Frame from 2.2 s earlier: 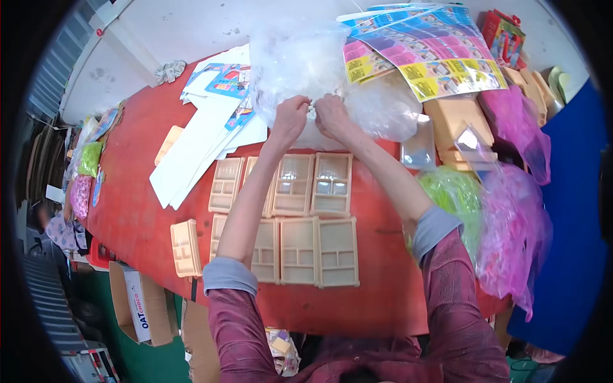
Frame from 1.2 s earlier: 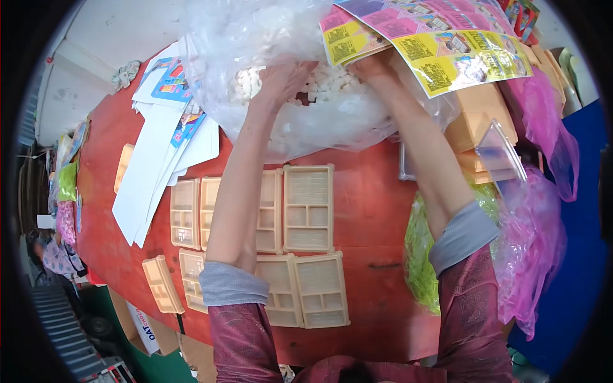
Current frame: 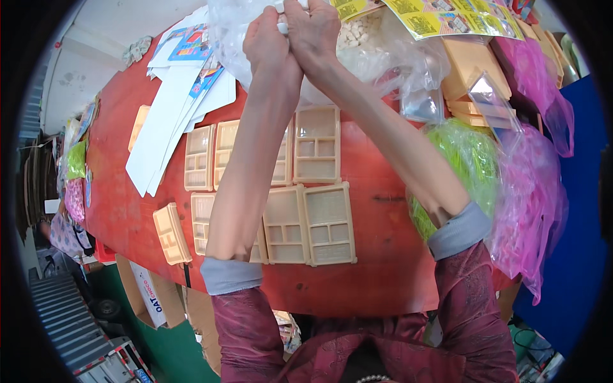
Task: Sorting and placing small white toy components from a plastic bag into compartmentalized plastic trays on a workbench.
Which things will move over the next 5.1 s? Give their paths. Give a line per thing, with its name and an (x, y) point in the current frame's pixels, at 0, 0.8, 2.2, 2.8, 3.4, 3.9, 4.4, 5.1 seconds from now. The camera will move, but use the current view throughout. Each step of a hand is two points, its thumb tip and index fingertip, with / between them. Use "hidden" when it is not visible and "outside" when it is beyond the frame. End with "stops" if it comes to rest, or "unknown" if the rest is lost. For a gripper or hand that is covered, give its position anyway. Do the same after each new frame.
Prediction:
handful of small white pieces: (283, 19) (314, 99) (259, 118) (257, 102) (205, 137) (227, 135) stops
left hand: (263, 10)/(278, 7) (295, 77)/(298, 76) (258, 114)/(261, 101) (207, 115)/(213, 110) (183, 124)/(207, 112) (216, 118)/(219, 112) (225, 105)/(228, 97) (233, 104)/(232, 106)
right hand: (280, 3)/outside (313, 71)/(312, 73) (263, 107)/(261, 100) (246, 83)/(247, 81) (206, 130)/(201, 133) (352, 106)/(348, 104) (360, 101)/(362, 98) (244, 96)/(248, 92)

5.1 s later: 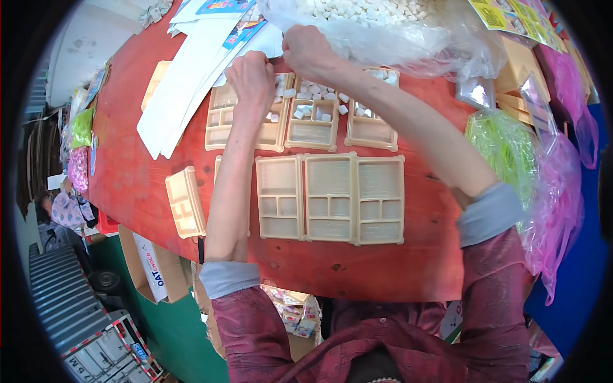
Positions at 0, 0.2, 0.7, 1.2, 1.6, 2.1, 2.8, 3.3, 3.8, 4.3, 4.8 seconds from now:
handful of small white pieces: (282, 88) (282, 88) (275, 89) (270, 89) (262, 88) (265, 87) stops
handful of small white pieces: hidden hidden hidden hidden hidden hidden hidden hidden hidden (361, 6) (374, 9)
left hand: (266, 65)/(264, 68) (254, 65)/(250, 67) (280, 96)/(275, 82) (262, 86)/(261, 80) (268, 95)/(254, 74) (290, 92)/(268, 65) (273, 112)/(272, 103) (276, 109)/(276, 112) (275, 109)/(274, 107) (206, 101)/(204, 96) (235, 110)/(234, 106)
right hand: (282, 57)/(285, 54) (276, 59)/(285, 51) (279, 56)/(285, 53) (283, 71)/(286, 67) (276, 69)/(280, 65) (289, 70)/(289, 64) (263, 79)/(265, 73) (352, 6)/outside (348, 27)/(347, 18) (355, 11)/(355, 2) outside

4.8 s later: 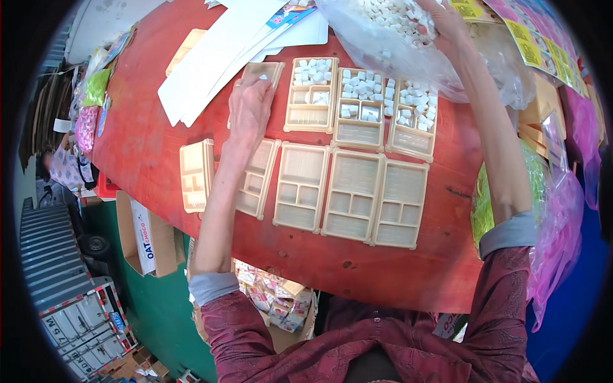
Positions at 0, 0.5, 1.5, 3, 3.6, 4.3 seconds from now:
handful of small white pieces: (421, 21) (421, 24) (433, 28) (253, 72) (257, 78) (279, 77)
left hand: (270, 89)/(269, 86) (289, 91)/(290, 86) (409, 53)/(412, 47) (232, 46)/(238, 25) (245, 76)/(254, 58) (285, 86)/(271, 62)
right hand: outside outside (414, 1)/outside (273, 88)/(270, 82) (268, 83)/(266, 68) (281, 61)/(281, 57)

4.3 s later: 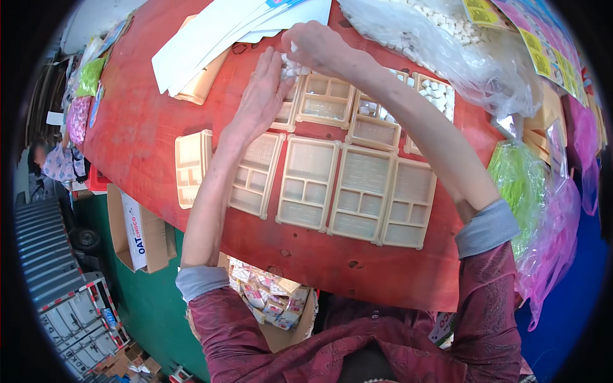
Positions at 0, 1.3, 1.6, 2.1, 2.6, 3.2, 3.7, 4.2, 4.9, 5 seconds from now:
handful of small white pieces: (292, 65) (273, 60) stops
left hand: (291, 77)/(277, 51) (300, 88)/(275, 54) (297, 75)/(267, 42) (305, 90)/(289, 51) (285, 83)/(259, 59) (270, 77)/(255, 54) (309, 84)/(294, 48) (324, 76)/(310, 43) (339, 96)/(334, 57) (337, 98)/(333, 60)
right hand: (288, 50)/(287, 47) (300, 42)/(295, 38) (316, 34)/(316, 30) (336, 66)/(340, 60) (329, 55)/(339, 48) (294, 39)/(296, 39) (314, 49)/(311, 40) (326, 47)/(322, 41) (364, 49)/(358, 48) (365, 50)/(359, 48)

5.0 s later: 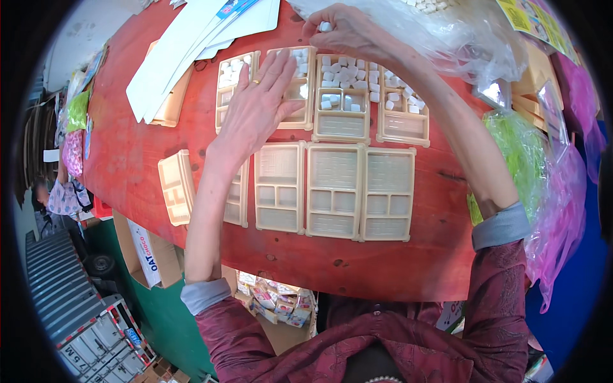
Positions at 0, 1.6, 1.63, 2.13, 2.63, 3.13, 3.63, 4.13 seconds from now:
left hand: (296, 97)/(286, 59) (307, 97)/(292, 55) (308, 98)/(292, 55) (326, 86)/(321, 55) (329, 83)/(320, 54) (351, 101)/(329, 56) (345, 104)/(328, 61) (338, 101)/(323, 62)
right hand: (315, 42)/(312, 41) (294, 38)/(295, 34) (296, 38)/(297, 35) (339, 60)/(341, 48) (332, 55)/(339, 36) (344, 58)/(345, 54) (340, 78)/(346, 65) (346, 74)/(348, 69)

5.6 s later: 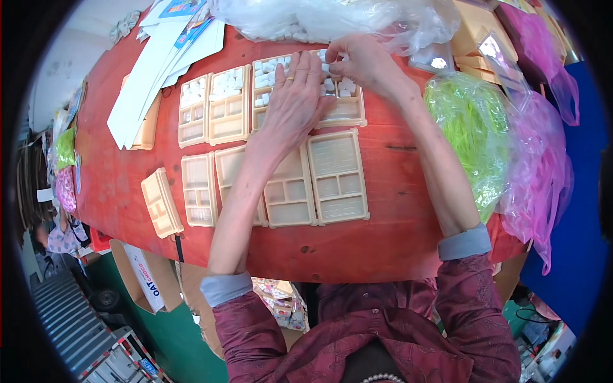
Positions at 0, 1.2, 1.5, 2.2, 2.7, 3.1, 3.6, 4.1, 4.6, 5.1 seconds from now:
small bunch of white pieces: (343, 87) hidden hidden (341, 146) (324, 151) stops
left hand: (329, 95)/(316, 57) (319, 95)/(324, 90) (325, 93)/(328, 93) (327, 149)/(330, 141) (261, 103)/(263, 91) (262, 100)/(261, 95) (255, 93)/(256, 93) (269, 84)/(268, 81) (319, 139)/(317, 131) (309, 153)/(316, 135)
right hand: (337, 64)/(336, 59) (350, 93)/(348, 89) (347, 89)/(341, 90) (341, 148)/(336, 138) (338, 147)/(336, 138) (307, 83)/(312, 63) (296, 77)/(297, 61) (296, 61)/(298, 53) (342, 138)/(339, 125) (349, 161)/(323, 135)

